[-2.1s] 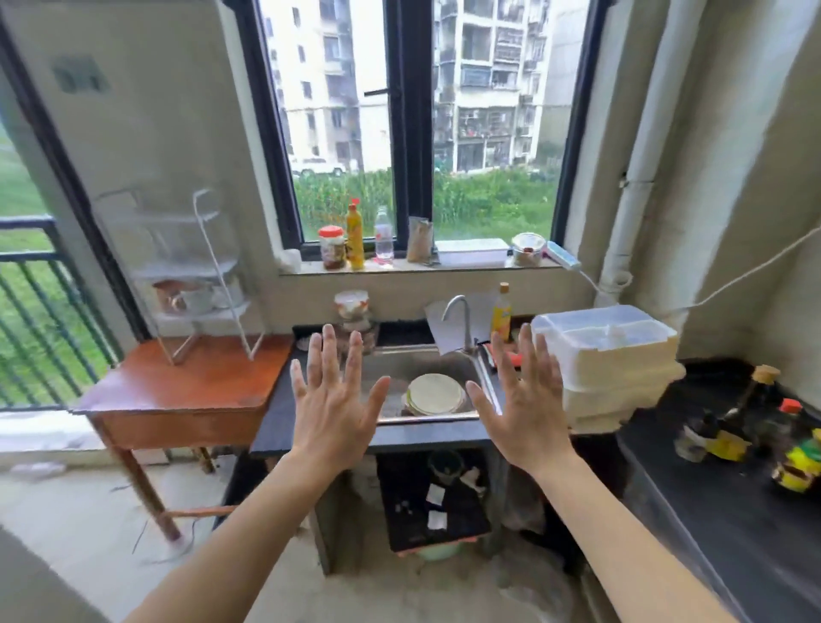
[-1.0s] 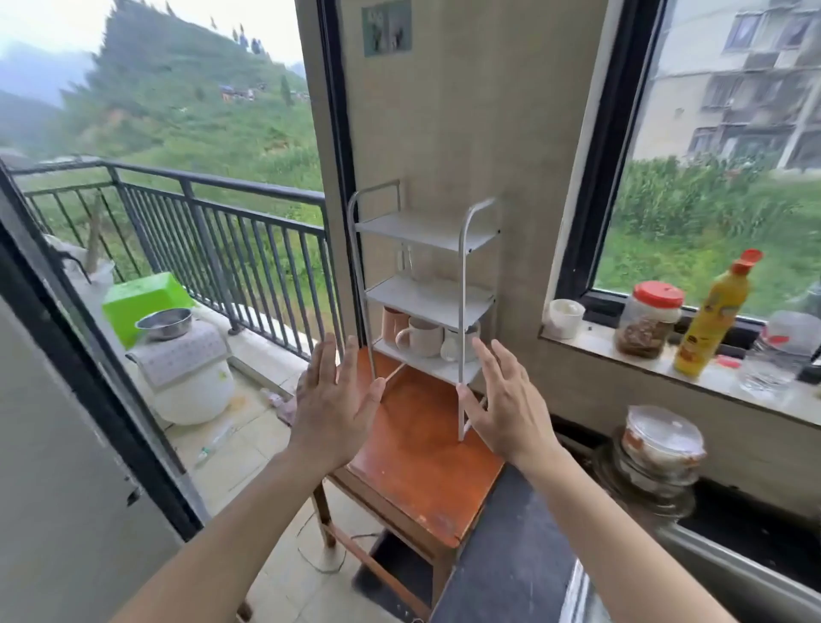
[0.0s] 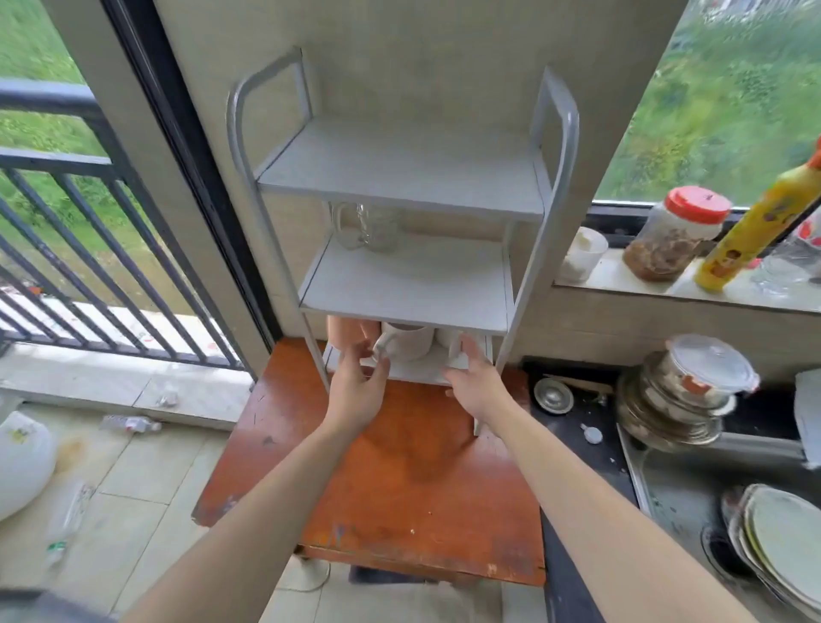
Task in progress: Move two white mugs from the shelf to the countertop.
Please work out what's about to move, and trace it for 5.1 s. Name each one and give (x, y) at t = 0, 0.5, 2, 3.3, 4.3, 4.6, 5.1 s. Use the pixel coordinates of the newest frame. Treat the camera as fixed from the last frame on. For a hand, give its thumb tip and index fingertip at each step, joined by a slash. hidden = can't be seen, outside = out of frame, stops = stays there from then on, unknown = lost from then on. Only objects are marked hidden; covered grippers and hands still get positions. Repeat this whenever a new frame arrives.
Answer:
white mug: (408, 339) (404, 344) outside hidden hidden hidden hidden
white mug: (459, 340) (461, 348) outside hidden hidden hidden hidden
left hand: (386, 354)/(375, 341) (407, 363)/(398, 365) outside unknown
right hand: (450, 369)/(458, 334) (457, 358)/(454, 362) outside unknown

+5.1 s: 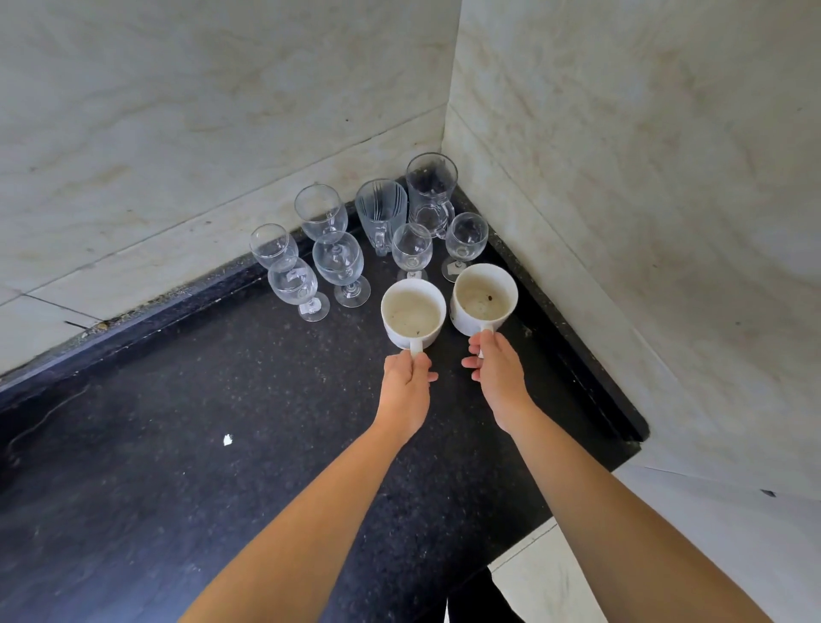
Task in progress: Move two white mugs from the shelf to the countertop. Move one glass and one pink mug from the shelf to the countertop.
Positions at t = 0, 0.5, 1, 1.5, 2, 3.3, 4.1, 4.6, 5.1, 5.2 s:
left hand: (420, 352)/(430, 368) (296, 340)/(274, 311) unknown
right hand: (484, 330)/(466, 339) (434, 299)/(466, 260) outside unknown

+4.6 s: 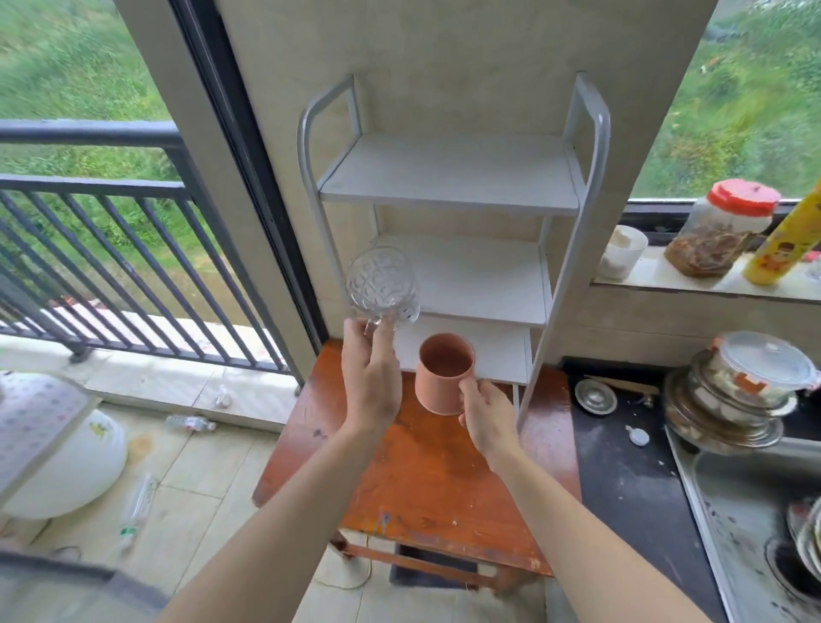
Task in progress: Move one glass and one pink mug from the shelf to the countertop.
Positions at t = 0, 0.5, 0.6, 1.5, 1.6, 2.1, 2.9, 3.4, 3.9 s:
pink mug: (445, 374) (536, 460) (592, 492) hidden hidden hidden hidden hidden hidden
clear patterned glass with handle: (382, 285) (431, 413) (478, 426) hidden hidden hidden hidden hidden hidden
left hand: (385, 320)/(387, 334) (436, 443)/(435, 467) (477, 455)/(475, 483) unknown
right hand: (465, 377)/(458, 402) (553, 486)/(534, 512) (608, 522)/(581, 544) unknown

